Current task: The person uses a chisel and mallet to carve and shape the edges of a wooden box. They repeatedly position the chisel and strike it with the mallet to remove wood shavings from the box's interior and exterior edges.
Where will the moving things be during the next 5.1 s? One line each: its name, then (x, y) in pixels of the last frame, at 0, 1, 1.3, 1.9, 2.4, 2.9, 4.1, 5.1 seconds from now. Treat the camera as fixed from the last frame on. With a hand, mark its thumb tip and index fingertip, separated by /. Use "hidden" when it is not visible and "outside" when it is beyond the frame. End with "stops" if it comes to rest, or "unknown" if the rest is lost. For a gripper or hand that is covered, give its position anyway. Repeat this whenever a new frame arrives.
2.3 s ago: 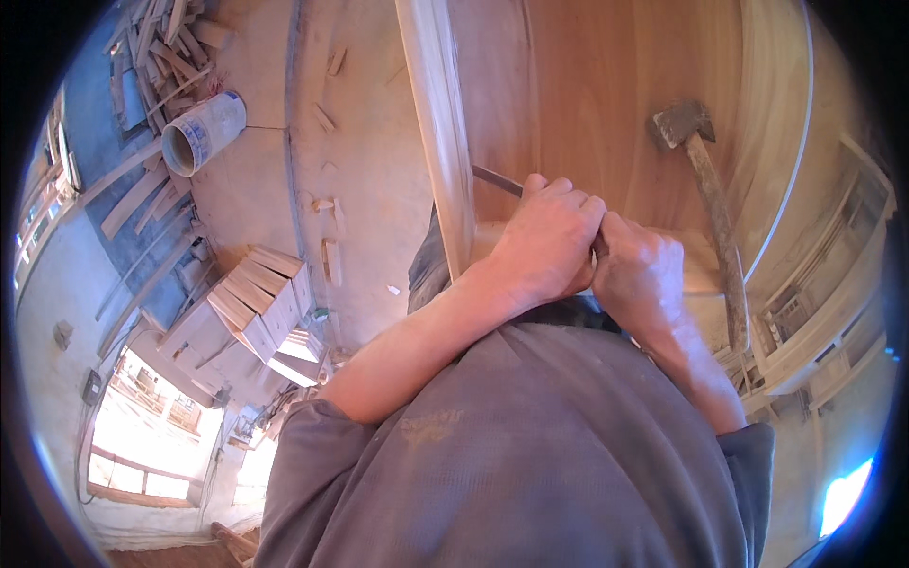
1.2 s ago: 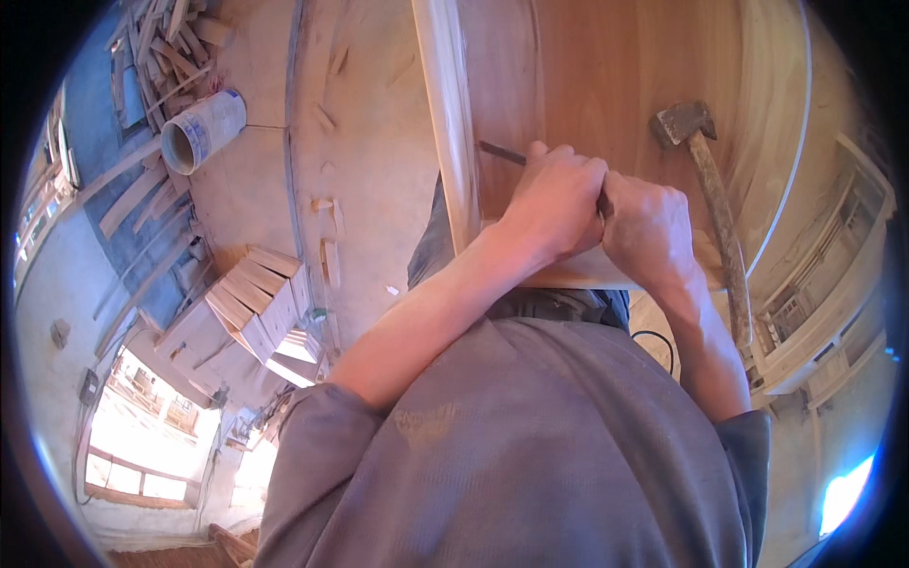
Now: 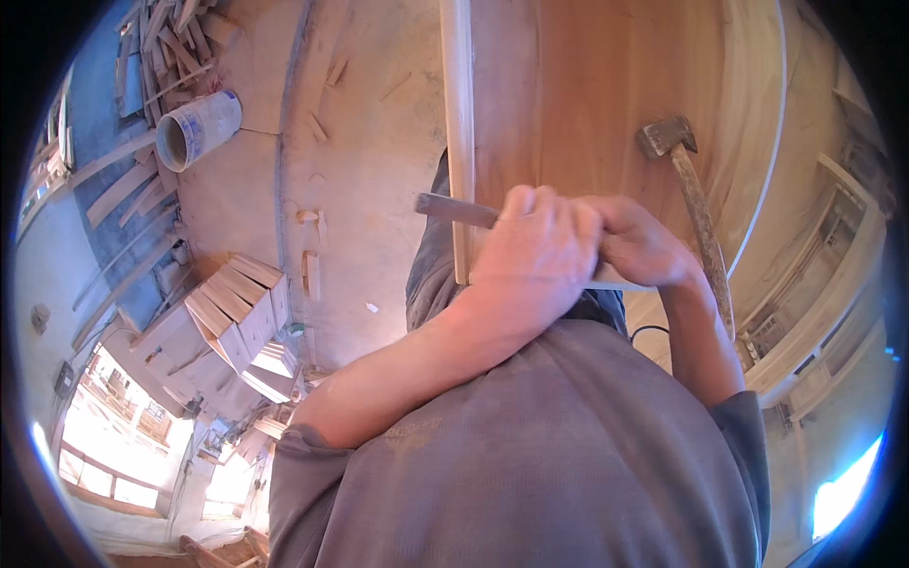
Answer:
flat steel chisel: (490, 217) (589, 184) (607, 202) outside outside (510, 77) (537, 176) (511, 131)
left hand: (569, 243)/(566, 224) (570, 193)/(573, 160) (587, 197)/(605, 164) (477, 155)/(429, 113) (474, 161)/(428, 122) (460, 146)/(431, 117) (448, 133)/(422, 111) (454, 136)/(426, 112)
right hand: (578, 240)/(573, 247) (589, 194)/(592, 186) (604, 198)/(603, 196) outside outside (529, 108)/(514, 93) (551, 197)/(530, 171) (527, 145)/(519, 133)

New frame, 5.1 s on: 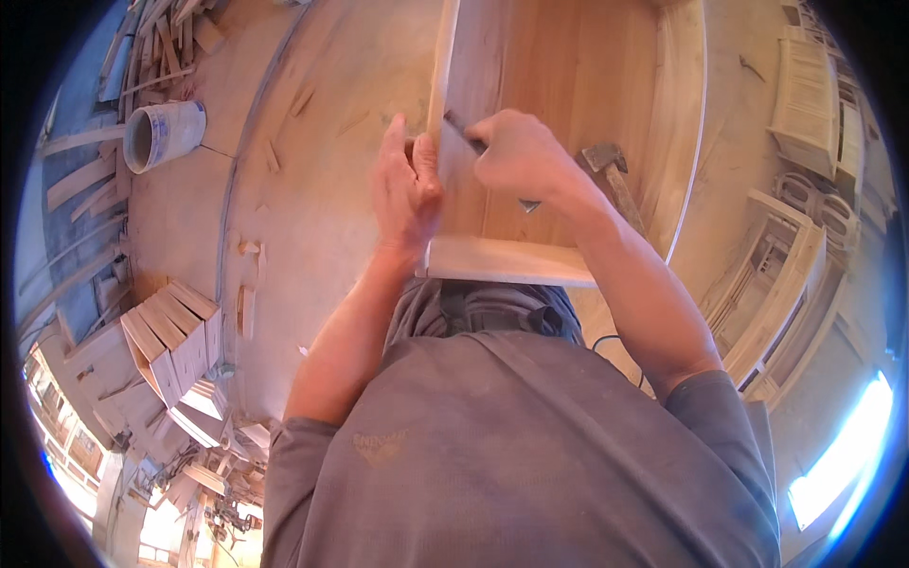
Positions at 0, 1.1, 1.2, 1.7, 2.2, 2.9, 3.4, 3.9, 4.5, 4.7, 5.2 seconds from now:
flat steel chisel: (476, 143) (476, 99) (473, 98) (481, 108) (463, 169) (503, 225) (584, 238) (592, 270) (547, 246) (548, 240) (572, 226)
left hand: (430, 140)/(406, 120) (517, 156)/(503, 136) (517, 151)/(504, 132) (520, 161)/(511, 143) (503, 229)/(497, 211) (554, 316)/(558, 300) (562, 177)/(524, 142) (516, 191)/(552, 194) (482, 201)/(531, 234) (459, 205)/(530, 224) (332, 246)/(366, 232)
right hand: (489, 155)/(482, 147) (463, 97)/(455, 111) (463, 92)/(452, 106) (465, 88)/(458, 106) (455, 158)/(441, 170) (492, 196)/(480, 214) (593, 189)/(558, 249) (597, 229)/(578, 279) (547, 260)/(532, 233) (546, 252)/(534, 240) (548, 203)/(559, 223)

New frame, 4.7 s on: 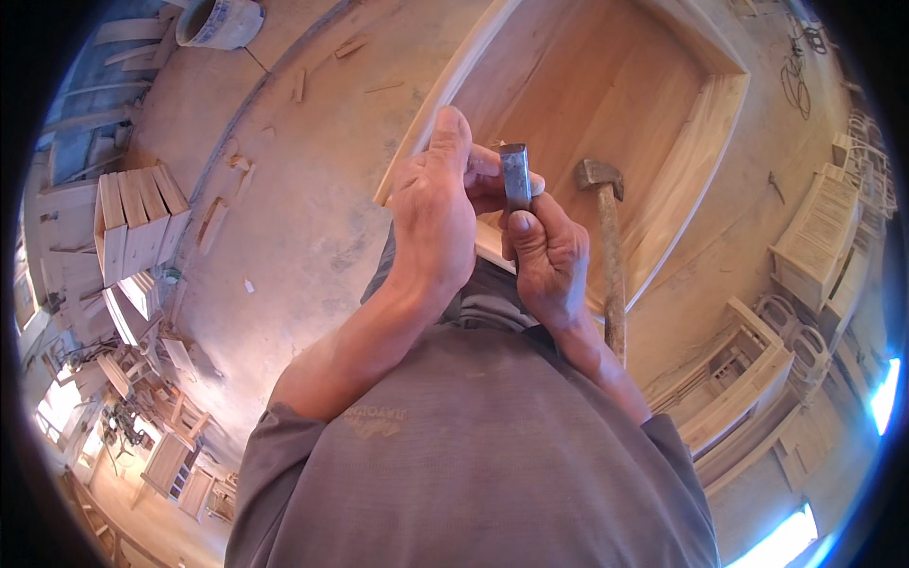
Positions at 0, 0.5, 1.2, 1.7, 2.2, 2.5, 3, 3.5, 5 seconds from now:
flat steel chisel: (517, 192) (547, 218) (491, 217) (490, 160) (487, 83) (502, 91) (518, 104) (537, 124) (544, 162)
wooden-handled hatchet (mallet): (611, 233) (611, 233) (611, 233) (611, 233) (604, 235) (607, 228) (629, 220) (609, 229) (600, 224)
left hand: (441, 112)/(504, 167) (307, 117)/(344, 122) (389, 206)/(391, 199) (585, 172)/(584, 167) (513, 84)/(502, 107) (527, 95)/(512, 118) (534, 113)/(506, 134) (560, 136)/(524, 153) (561, 179)/(532, 186)
right hand: (511, 206)/(503, 198) (530, 187)/(535, 212) (488, 210)/(486, 200) (574, 150)/(571, 157) (597, 233)/(600, 226) (596, 237)/(593, 239) (611, 238)/(610, 239) (593, 248)/(596, 249) (585, 240)/(591, 238)

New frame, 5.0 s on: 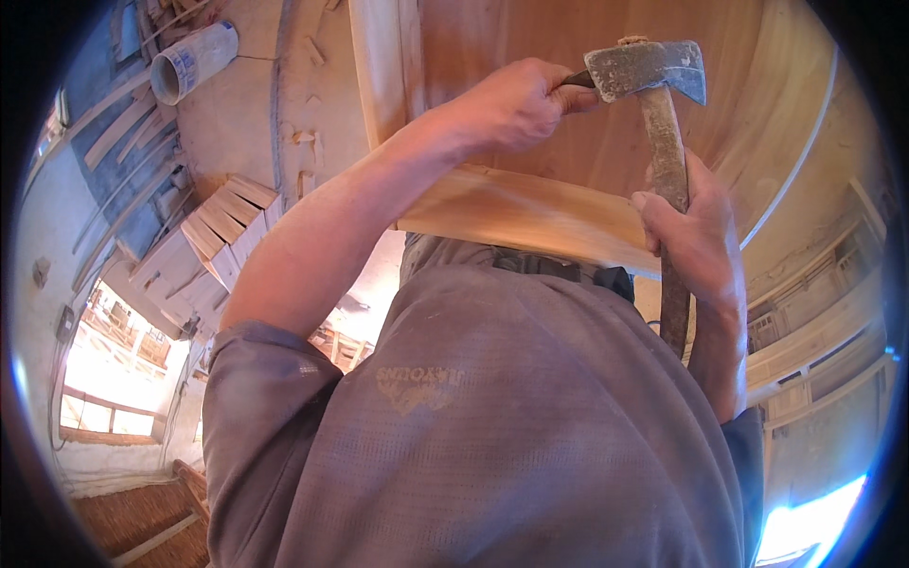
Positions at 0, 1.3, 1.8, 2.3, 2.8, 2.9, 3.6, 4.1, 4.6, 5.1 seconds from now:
flat steel chisel: (568, 82) (535, 22) (545, 42) (555, 57) (574, 89) (573, 90) (527, 10) (535, 53) (573, 100) (571, 55)
wooden-handled hatchet (mallet): (666, 159) (678, 159) (684, 182) (687, 180) (698, 163) (691, 160) (763, 144) (688, 177) (686, 171) (719, 131)
left hand: (599, 101)/(564, 119) (570, 41)/(545, 74) (579, 52)/(544, 87) (586, 67)/(555, 101) (612, 105)/(568, 127) (612, 106)/(567, 127) (562, 16)/(540, 59) (572, 59)/(543, 96) (620, 117)/(577, 136) (605, 68)/(570, 93)
right hand: (643, 192)/(654, 183) (651, 194)/(659, 182) (659, 219)/(666, 210) (660, 216)/(667, 201) (682, 205)/(693, 165) (683, 206)/(696, 158) (724, 194)/(725, 163) (661, 230)/(666, 198) (681, 223)/(690, 174) (699, 157)/(700, 121)

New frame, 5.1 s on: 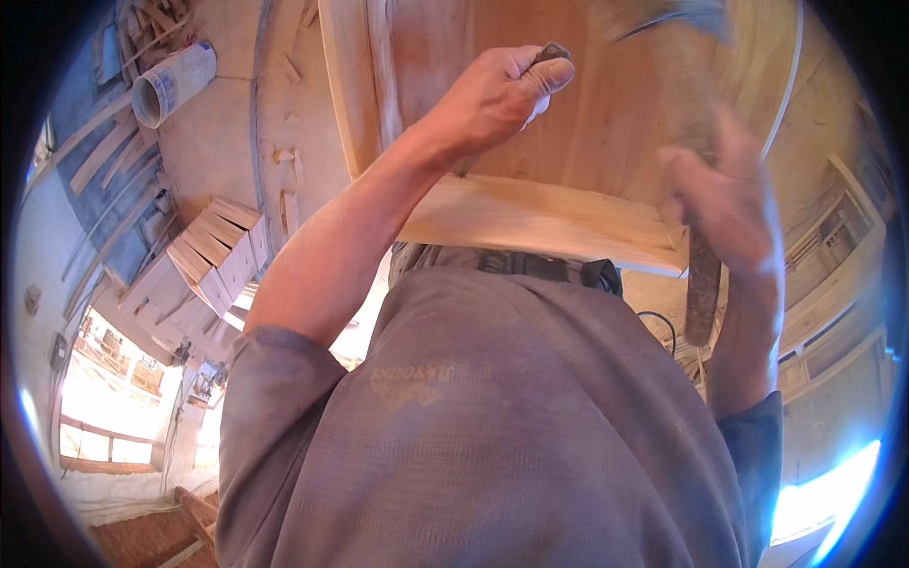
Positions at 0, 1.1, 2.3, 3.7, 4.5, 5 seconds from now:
flat steel chisel: (543, 58) (564, 210) (593, 136) (561, 121) (530, 117) (486, 89)
wooden-handled hatchet (mallet): (693, 121) (645, 90) stops
left hand: (577, 68)/(544, 96) (598, 284)/(646, 264) (316, 164)/(316, 141) (340, 157)/(330, 140) (332, 170)/(335, 148) (340, 167)/(340, 148)
right hand: (674, 148)/(673, 113) (599, 136)/(594, 136) (513, 161)/(522, 157) (501, 174)/(504, 169) (461, 164)/(464, 162) (439, 159)/(449, 160)

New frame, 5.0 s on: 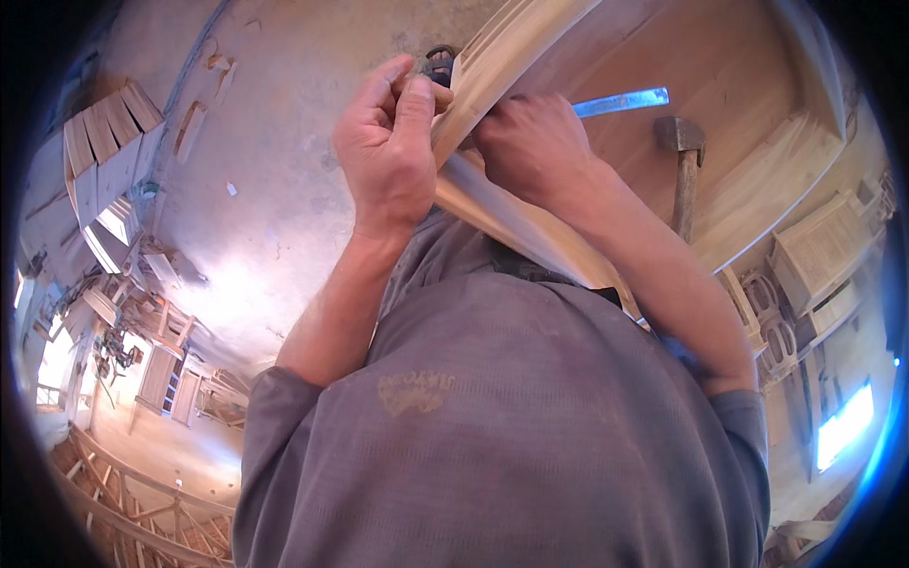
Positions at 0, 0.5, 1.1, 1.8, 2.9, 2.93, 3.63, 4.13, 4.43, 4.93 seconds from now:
flat steel chisel: (579, 109) (590, 110) (592, 141) (584, 134) (667, 203) (686, 221) (611, 199) (553, 153) (564, 155) (621, 165)
left hand: (419, 82)/(414, 62) (425, 84)/(416, 65) (431, 82)/(422, 63) (431, 86)/(422, 64) (468, 127)/(483, 102) (486, 140)/(511, 122) (597, 188)/(602, 152) (493, 55)/(469, 20) (487, 81)/(470, 47) (440, 70)/(412, 45)
right hand: (489, 139)/(489, 144) (493, 125)/(491, 113) (503, 151)/(498, 146) (497, 143)/(497, 142) (610, 184)/(591, 169) (621, 178)/(600, 161) (575, 179)/(552, 156) (522, 151)/(507, 130) (531, 162)/(502, 134) (545, 178)/(534, 171)

